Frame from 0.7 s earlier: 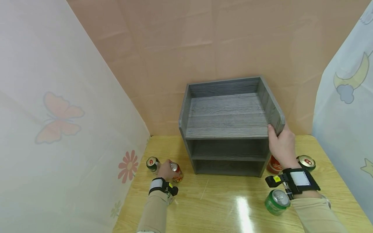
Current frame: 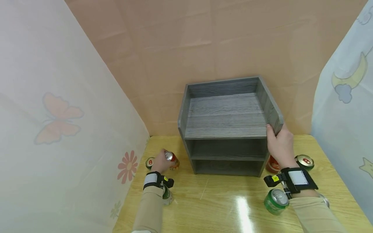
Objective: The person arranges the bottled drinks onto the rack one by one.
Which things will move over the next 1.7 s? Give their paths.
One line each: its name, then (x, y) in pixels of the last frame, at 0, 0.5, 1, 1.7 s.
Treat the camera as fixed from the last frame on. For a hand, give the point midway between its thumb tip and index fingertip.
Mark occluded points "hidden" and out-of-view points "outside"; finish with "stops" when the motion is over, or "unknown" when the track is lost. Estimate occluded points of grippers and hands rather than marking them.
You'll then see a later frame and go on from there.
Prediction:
red Coca-Cola can: (172, 161) (170, 150) (166, 138) (157, 124)
left hand: (174, 160) (172, 149) (168, 137) (159, 122)

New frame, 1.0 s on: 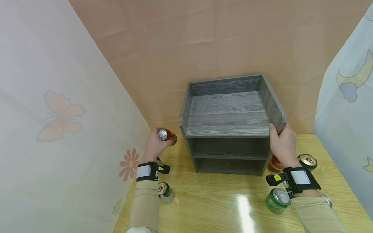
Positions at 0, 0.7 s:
red Coca-Cola can: (167, 137) (159, 122)
left hand: (169, 136) (160, 121)

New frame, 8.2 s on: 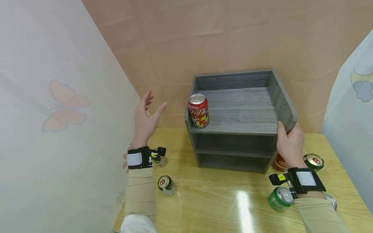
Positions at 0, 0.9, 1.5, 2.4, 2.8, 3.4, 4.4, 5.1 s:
dark green can with gold top: (160, 160) (160, 160) (160, 160) (160, 157) (160, 157) (164, 160) (177, 162) (175, 156)
left hand: (160, 97) (159, 121) (160, 140) (160, 152) (160, 153) (165, 156) (180, 161) (176, 154)

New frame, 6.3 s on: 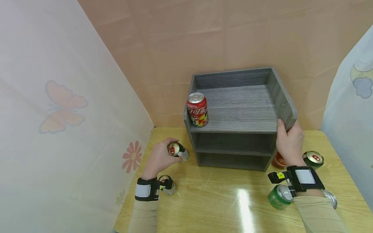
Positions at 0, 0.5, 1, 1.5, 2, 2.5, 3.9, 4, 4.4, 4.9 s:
dark green can with gold top: (178, 151) (182, 151) (190, 151) (195, 149) (198, 150) (205, 148) (210, 143) (210, 142) (210, 138) (211, 137)
left hand: (182, 151) (187, 152) (195, 152) (200, 150) (203, 151) (210, 149) (214, 140) stops

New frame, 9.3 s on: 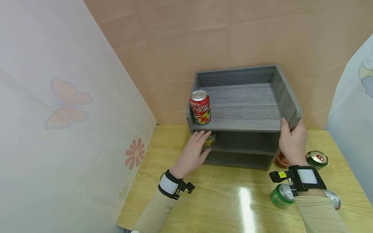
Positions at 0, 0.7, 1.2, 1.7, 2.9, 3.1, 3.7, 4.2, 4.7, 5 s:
dark green can with gold top: (163, 177) (163, 177) (163, 177) (163, 177) (171, 181) (171, 181) (176, 172) (183, 166) (189, 164) (195, 163)
left hand: (214, 141) (181, 138) (176, 149) (176, 166) (174, 183) (174, 183) (180, 173) (188, 168) (196, 166) (200, 165)

